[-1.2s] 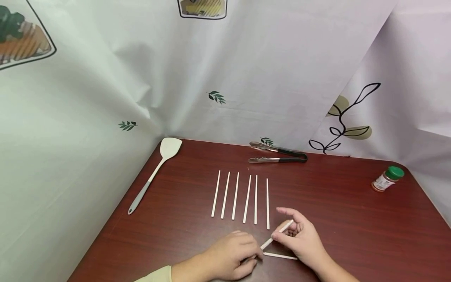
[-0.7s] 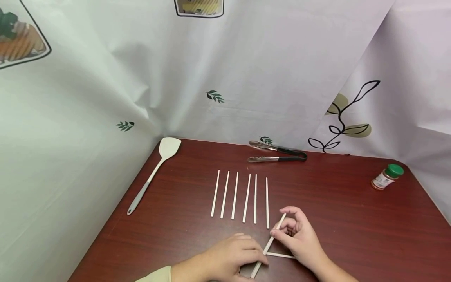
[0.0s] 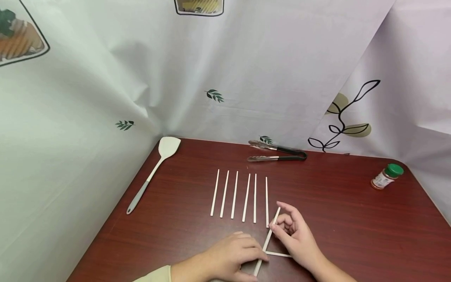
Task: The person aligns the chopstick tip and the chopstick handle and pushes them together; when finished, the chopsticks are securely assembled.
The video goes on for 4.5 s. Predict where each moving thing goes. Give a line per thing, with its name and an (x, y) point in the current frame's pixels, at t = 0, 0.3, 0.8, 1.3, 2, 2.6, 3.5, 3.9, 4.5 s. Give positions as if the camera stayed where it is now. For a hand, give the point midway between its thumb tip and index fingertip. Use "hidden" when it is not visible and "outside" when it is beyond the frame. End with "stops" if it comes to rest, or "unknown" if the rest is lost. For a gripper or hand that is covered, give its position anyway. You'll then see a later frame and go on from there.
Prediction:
white chopstick: (267, 241) (266, 244) (267, 245) (267, 236) (260, 208) (251, 206) (268, 207) (278, 204) (276, 205)
left hand: (263, 276) (264, 277) (267, 278) (265, 272) (237, 224) (226, 209) (256, 233) (276, 234) (278, 232)
right hand: (273, 218) (270, 219) (270, 214) (272, 207) (282, 202) (274, 210) (281, 189) (277, 181) (272, 187)

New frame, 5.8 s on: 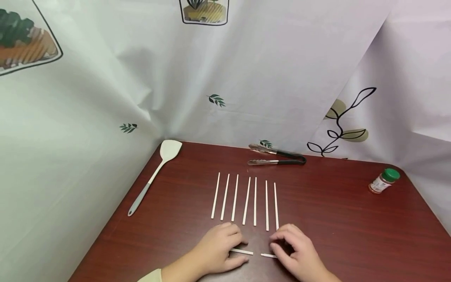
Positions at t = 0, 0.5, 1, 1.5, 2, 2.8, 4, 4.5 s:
white chopstick handle: (238, 251) (243, 250) (244, 245) (251, 249) (252, 249) (256, 250) (259, 259) (263, 269)
white chopstick tip: (273, 256) (269, 260) (270, 250) (268, 255) (266, 256) (266, 255) (281, 237) (277, 236)
left hand: (245, 255) (242, 256) (244, 251) (249, 256) (251, 258) (254, 260) (258, 271) outside
right hand: (268, 245) (262, 265) (264, 256) (263, 260) (262, 262) (262, 262) (276, 237) (277, 231)

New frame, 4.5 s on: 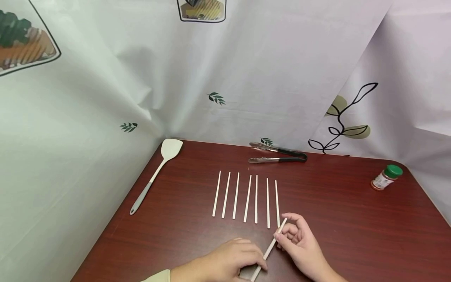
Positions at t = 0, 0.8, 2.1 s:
white chopstick handle: (260, 266) (268, 265) (292, 222)
white chopstick tip: (278, 234) (276, 226) (286, 192)
left hand: (260, 280) (269, 277) (295, 226)
right hand: (277, 229) (274, 220) (282, 185)

